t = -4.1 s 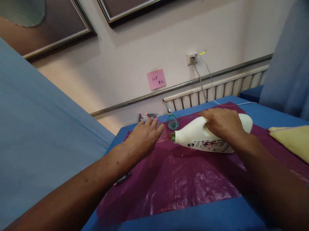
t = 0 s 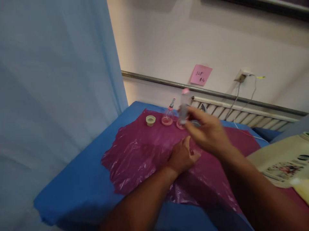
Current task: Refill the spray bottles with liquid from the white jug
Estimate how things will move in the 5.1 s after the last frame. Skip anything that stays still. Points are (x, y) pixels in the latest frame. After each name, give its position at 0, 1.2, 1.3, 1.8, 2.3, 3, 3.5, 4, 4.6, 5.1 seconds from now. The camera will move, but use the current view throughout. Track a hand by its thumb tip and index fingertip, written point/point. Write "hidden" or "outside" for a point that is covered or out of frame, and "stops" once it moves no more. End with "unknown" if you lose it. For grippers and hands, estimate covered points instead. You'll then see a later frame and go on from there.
clear pink spray bottle: (194, 148) hidden hidden hidden hidden (193, 144) (192, 145) (190, 145) (216, 128) (218, 127)
gray and pink spray head: (184, 108) (205, 129) (205, 129) (202, 128) (197, 131) (202, 127) (205, 128) (204, 127) (225, 114) (224, 114)
right hand: (181, 124)/(175, 117) (196, 134)/(201, 135) (195, 134)/(201, 135) (196, 134)/(199, 129) (198, 135)/(195, 129) (200, 135)/(203, 134) (194, 132)/(200, 132) (191, 131)/(199, 133) (216, 112)/(223, 115) (219, 120)/(228, 119)

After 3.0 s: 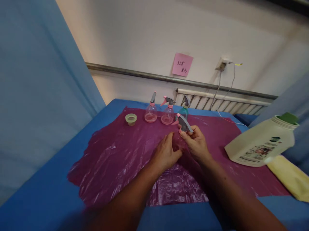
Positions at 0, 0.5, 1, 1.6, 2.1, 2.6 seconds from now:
clear pink spray bottle: (178, 141) (176, 143) (174, 142) (200, 121) stops
gray and pink spray head: (183, 124) (186, 124) (185, 123) (207, 106) stops
right hand: (181, 132)/(185, 131) (175, 130)/(183, 128) (172, 128)/(182, 130) (199, 105)/(206, 108) (202, 114)/(211, 111) (177, 114)/(184, 110)

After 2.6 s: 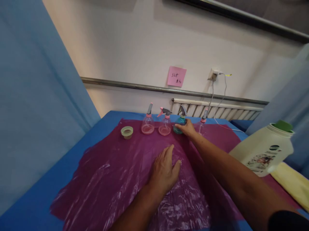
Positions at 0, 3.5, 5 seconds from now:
teal spray bottle: (180, 126) hidden (184, 155)
gray and pale green spray head: (182, 112) (106, 190) (127, 177)
right hand: (175, 124)/(182, 120) (111, 179)/(104, 176) unknown

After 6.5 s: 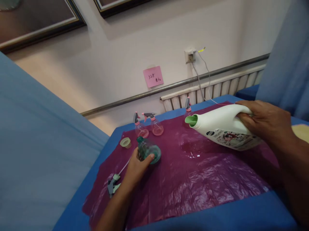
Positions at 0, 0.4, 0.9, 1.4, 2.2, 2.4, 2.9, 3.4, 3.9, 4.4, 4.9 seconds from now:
white jug with green spout: (227, 128) (222, 130) stops
teal spray bottle: (150, 151) (158, 148) (166, 138) (166, 137) (165, 136) (165, 135) stops
left hand: (155, 153)/(147, 146) (164, 155)/(154, 138) (168, 148)/(165, 128) (166, 148)/(166, 127) (161, 147)/(167, 127) (160, 147)/(167, 126) (159, 145)/(167, 125) (159, 145)/(167, 123) (159, 142)/(169, 123) stops
right hand: (240, 112)/(235, 104) (233, 113)/(229, 105) (231, 113)/(227, 106) (229, 113)/(224, 106) (226, 115)/(222, 109) stops

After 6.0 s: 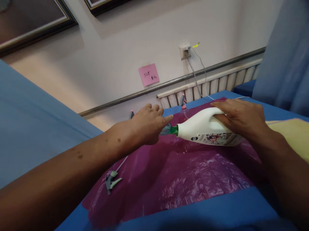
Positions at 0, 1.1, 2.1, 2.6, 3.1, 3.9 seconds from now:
white jug with green spout: (209, 128) (214, 126) (223, 114) (214, 124) stops
teal spray bottle: (164, 129) (165, 126) (160, 143) (160, 147) (168, 151) (166, 151)
gray and pale green spray head: (112, 182) (112, 182) (112, 182) (112, 182) (108, 194) (115, 137)
left hand: (155, 133)/(170, 119) (157, 128)/(172, 113) (165, 149)/(156, 133) (165, 157)/(153, 137) (174, 164)/(161, 144) (172, 162)/(164, 147)
right hand: (217, 112)/(213, 106) (223, 110)/(217, 102) (238, 108)/(236, 106) unknown

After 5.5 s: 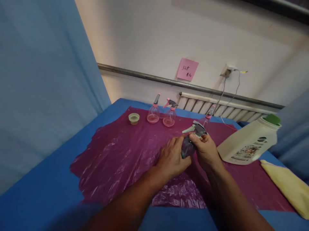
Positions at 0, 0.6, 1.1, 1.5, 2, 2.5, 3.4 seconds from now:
teal spray bottle: (188, 147) (188, 146) (188, 147) (187, 148) (180, 140) (187, 122) (189, 118)
gray and pale green spray head: (197, 129) (195, 126) (197, 127) (198, 129) (186, 121) (193, 109) (191, 108)
right hand: (190, 135)/(193, 134) (194, 135)/(190, 131) (192, 134)/(195, 134) (188, 133)/(192, 132) (184, 132)/(185, 131) (190, 112)/(192, 113) (168, 110)/(173, 111)

